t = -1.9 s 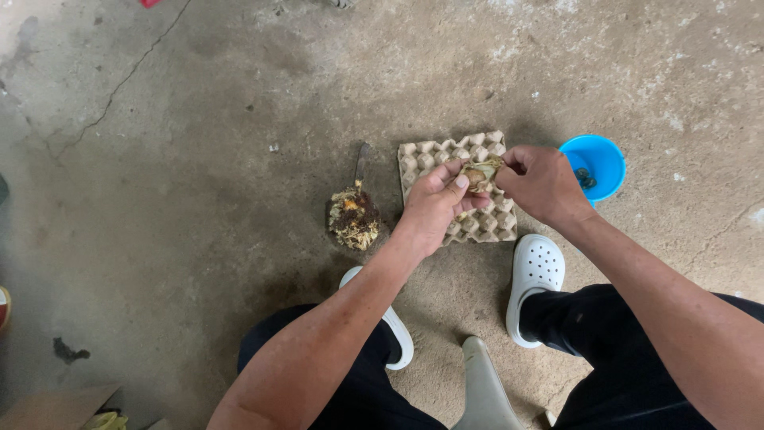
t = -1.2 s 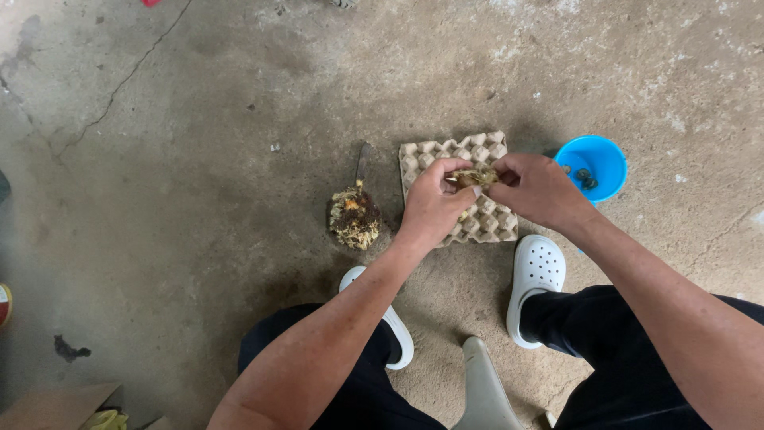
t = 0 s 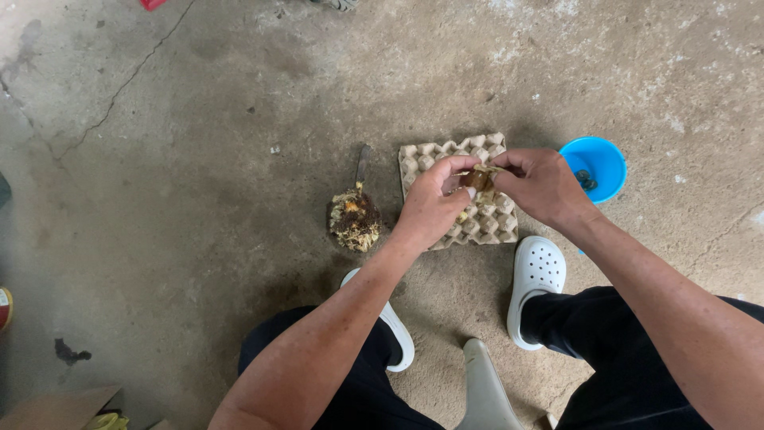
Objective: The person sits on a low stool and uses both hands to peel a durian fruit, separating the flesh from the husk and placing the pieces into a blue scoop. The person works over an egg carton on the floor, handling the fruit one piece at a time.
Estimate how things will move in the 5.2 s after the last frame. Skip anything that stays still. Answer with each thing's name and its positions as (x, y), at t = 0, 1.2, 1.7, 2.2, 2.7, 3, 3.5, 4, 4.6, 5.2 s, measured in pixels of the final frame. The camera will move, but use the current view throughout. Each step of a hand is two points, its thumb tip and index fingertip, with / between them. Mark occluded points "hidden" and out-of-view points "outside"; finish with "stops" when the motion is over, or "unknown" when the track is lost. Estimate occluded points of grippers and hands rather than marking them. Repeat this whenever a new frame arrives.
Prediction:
small brown fruit piece with fibrous husk: (476, 179) (473, 186) (473, 183) (467, 178) (475, 179) (471, 180) (478, 171) (473, 178) (488, 169) (479, 180)
left hand: (470, 192)/(479, 164) (473, 194)/(475, 173) (474, 190)/(471, 167) (470, 192)/(468, 171) (463, 171)/(467, 168) (451, 164)/(459, 166) (463, 174)/(466, 163) (475, 196)/(468, 175) (465, 184)/(468, 179) (473, 187)/(469, 175)
right hand: (499, 178)/(492, 174) (489, 180)/(484, 172) (496, 170)/(493, 167) (484, 177)/(482, 165) (481, 184)/(478, 164) (486, 181)/(481, 167) (498, 176)/(484, 157) (492, 178)/(482, 159) (494, 179)/(487, 156) (488, 190)/(472, 168)

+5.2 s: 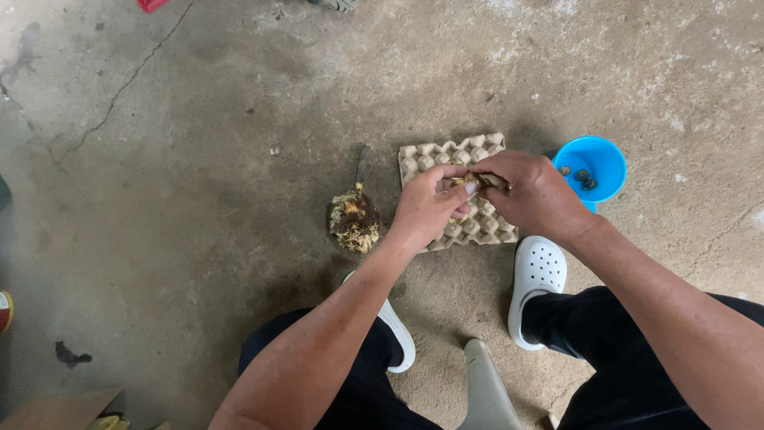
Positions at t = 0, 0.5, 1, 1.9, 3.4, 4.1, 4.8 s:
small brown fruit piece with fibrous husk: (477, 182) (465, 178) (468, 179) (451, 161) (466, 178) (472, 170) (463, 177)
left hand: (471, 188)/(467, 176) (469, 185)/(468, 167) (470, 188)/(476, 169) (454, 172)/(453, 142) (456, 169)/(462, 158) (460, 176)/(467, 160) (462, 189)/(469, 161)
right hand: (486, 191)/(470, 169) (481, 183)/(477, 171) (486, 178)/(485, 175) (507, 169)/(492, 159) (470, 192)/(470, 170) (473, 186)/(484, 159) (477, 180)/(472, 168)

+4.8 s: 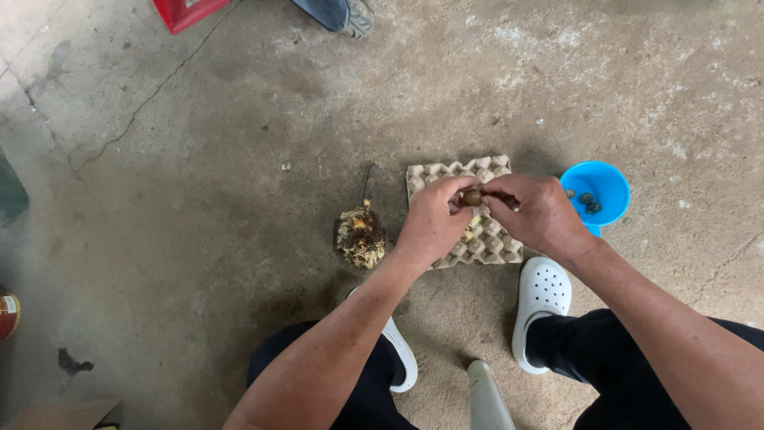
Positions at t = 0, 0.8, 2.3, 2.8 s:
right hand: (485, 201)/(480, 188) (508, 185)/(505, 181) (485, 195)/(486, 184) (496, 193)/(493, 188)

